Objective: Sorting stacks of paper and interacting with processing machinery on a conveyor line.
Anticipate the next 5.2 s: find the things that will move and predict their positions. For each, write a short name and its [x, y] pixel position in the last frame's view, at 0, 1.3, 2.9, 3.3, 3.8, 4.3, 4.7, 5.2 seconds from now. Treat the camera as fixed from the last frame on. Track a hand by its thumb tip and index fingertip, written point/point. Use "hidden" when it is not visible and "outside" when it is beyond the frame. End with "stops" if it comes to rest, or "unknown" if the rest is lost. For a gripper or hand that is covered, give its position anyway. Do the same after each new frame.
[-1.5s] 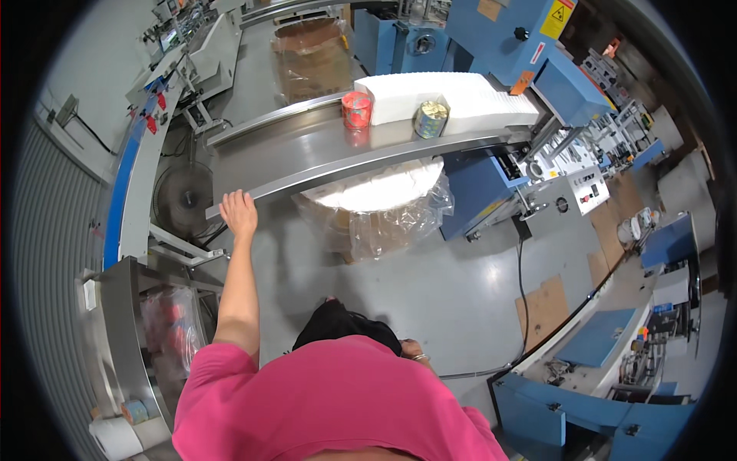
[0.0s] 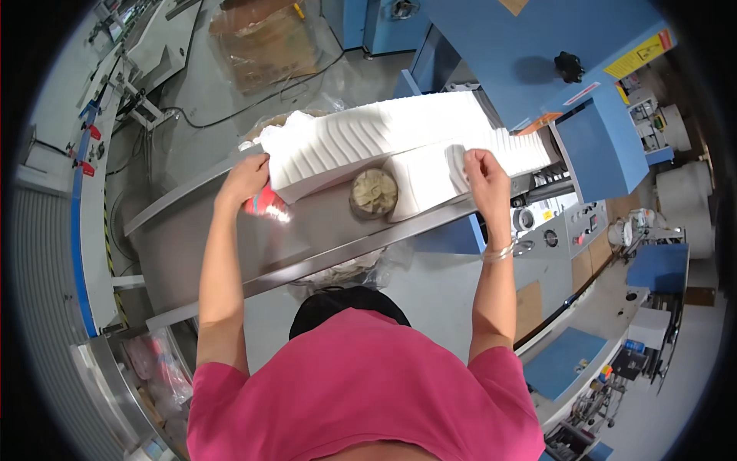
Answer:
long stack of white paper: [371, 136] [367, 139] [233, 201] [247, 194] [253, 192] [256, 192] [248, 197] [198, 237]
red cylindrical can: [266, 199] [277, 240] [277, 240] [277, 240] [277, 221] [421, 121] [430, 124] [430, 124]
left hand: [266, 160]/[266, 161] [274, 149]/[264, 160] [176, 209]/[178, 199] [191, 209]/[187, 193] [185, 214]/[179, 198] [177, 218]/[173, 206] [179, 205]/[186, 199] [144, 240]/[153, 228]
right hand: [468, 155]/[467, 159] [469, 99]/[473, 101] [300, 150]/[318, 152] [312, 176]/[342, 173] [275, 239]/[293, 188] [416, 125]/[440, 107] [319, 149]/[348, 149] [264, 193]/[286, 187]

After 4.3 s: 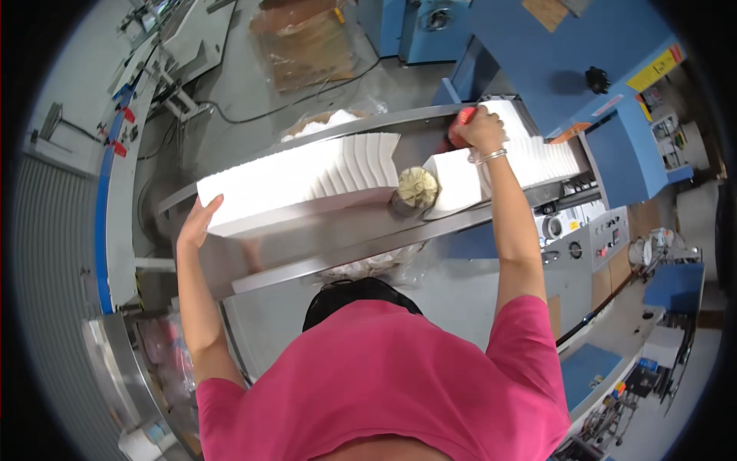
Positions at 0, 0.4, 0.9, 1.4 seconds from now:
long stack of white paper: [302, 182] [298, 183] [245, 217] [256, 218]
left hand: [220, 198]/[214, 188] [223, 185]/[228, 183] [181, 216]/[189, 208] [203, 227]/[212, 216]
right hand: [458, 132]/[480, 116] [371, 144]/[396, 148] [315, 180]/[333, 179] [315, 201]/[334, 190]

